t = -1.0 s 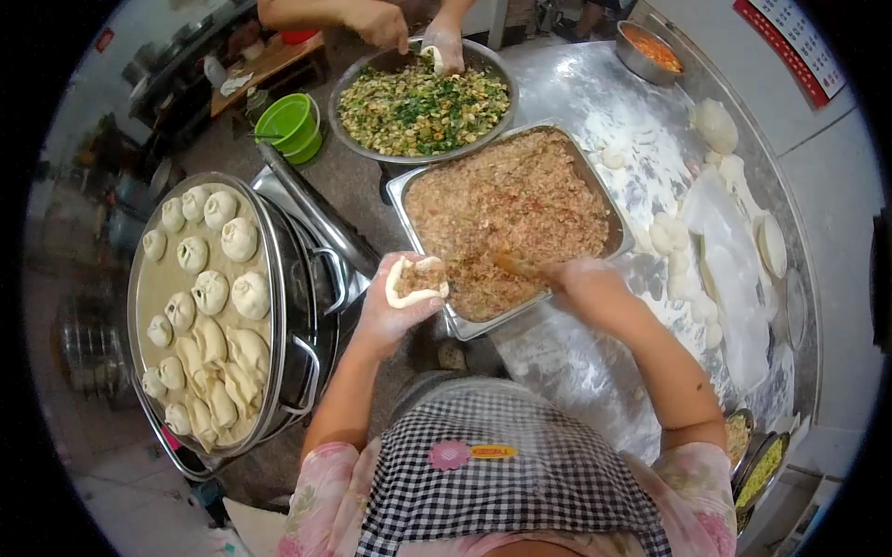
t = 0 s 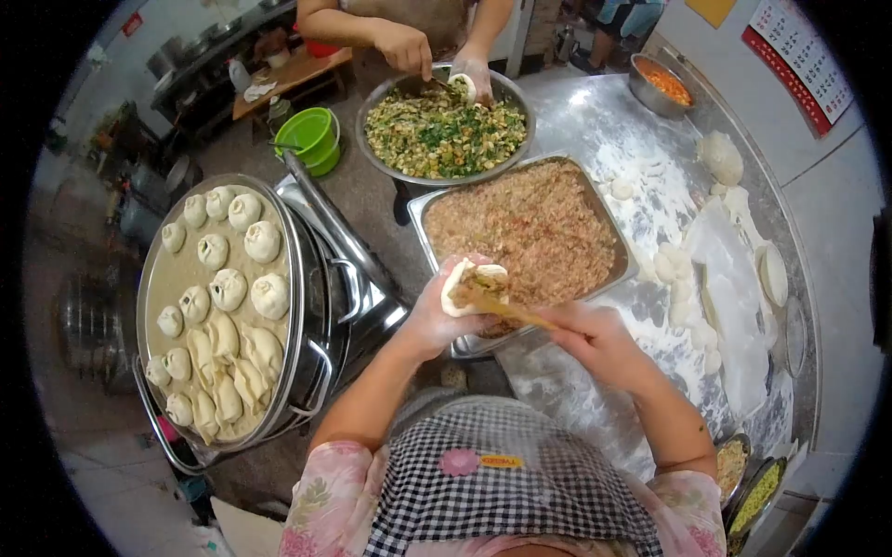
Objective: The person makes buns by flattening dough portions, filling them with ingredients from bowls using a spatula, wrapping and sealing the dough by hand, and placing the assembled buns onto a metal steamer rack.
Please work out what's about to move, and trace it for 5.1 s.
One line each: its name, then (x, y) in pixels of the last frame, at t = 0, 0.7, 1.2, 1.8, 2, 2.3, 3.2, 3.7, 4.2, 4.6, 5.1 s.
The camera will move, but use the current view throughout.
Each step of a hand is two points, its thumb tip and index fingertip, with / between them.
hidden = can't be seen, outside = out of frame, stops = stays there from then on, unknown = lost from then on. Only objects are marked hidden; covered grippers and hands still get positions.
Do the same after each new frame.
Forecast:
wooden spatula: (513, 313) (536, 298) (523, 298) (550, 272) (534, 292) (506, 331) (551, 300) (542, 366) (574, 357) (551, 399) (521, 436)
meat-filled dough bun: (474, 288) (488, 296) (488, 287) (471, 292) (470, 295) (472, 295) (523, 337) (510, 363) (510, 399) (530, 439) (493, 478)
left hand: (500, 321)/(489, 260) (522, 343)/(516, 272) (505, 318)/(505, 264) (494, 315)/(478, 277) (494, 317)/(475, 281) (488, 313)/(470, 275) (549, 377)/(547, 289) (530, 399)/(533, 347) (529, 415)/(528, 362) (536, 451)/(535, 390) (494, 494)/(513, 459)
right hand: (552, 337)/(542, 309) (590, 328)/(561, 299) (579, 332)/(553, 299) (581, 304)/(564, 288) (579, 323)/(562, 297) (541, 354)/(522, 335) (560, 340)/(553, 315) (600, 377)/(573, 360) (541, 416)/(542, 388) (554, 445)/(551, 419) (501, 466)/(503, 457)

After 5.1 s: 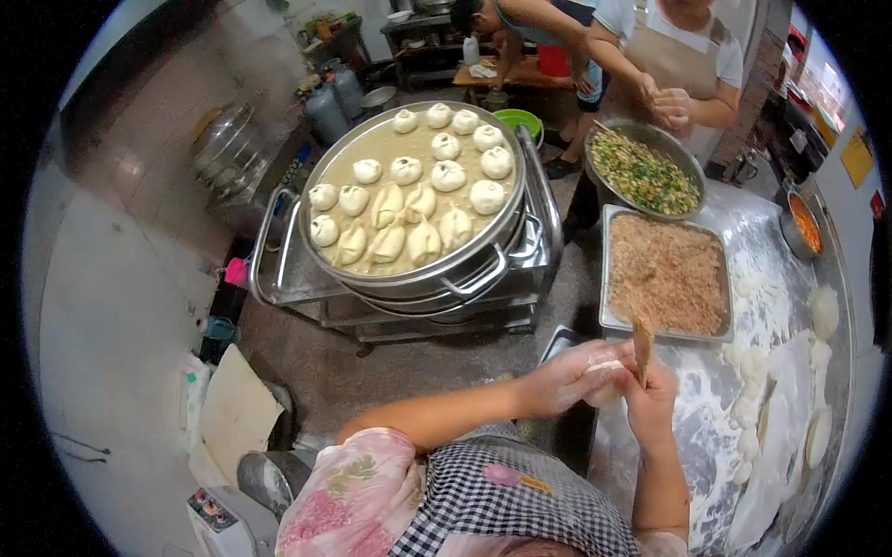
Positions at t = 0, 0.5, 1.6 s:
wooden spatula: (643, 351) (496, 238) (479, 165)
meat-filled dough bun: (608, 376) (473, 291) (406, 142)
left hand: (613, 375)/(632, 362) (480, 267)/(500, 249) (400, 138)/(404, 135)
right hand: (616, 372)/(618, 369) (479, 261)/(485, 262) (465, 181)/(470, 193)

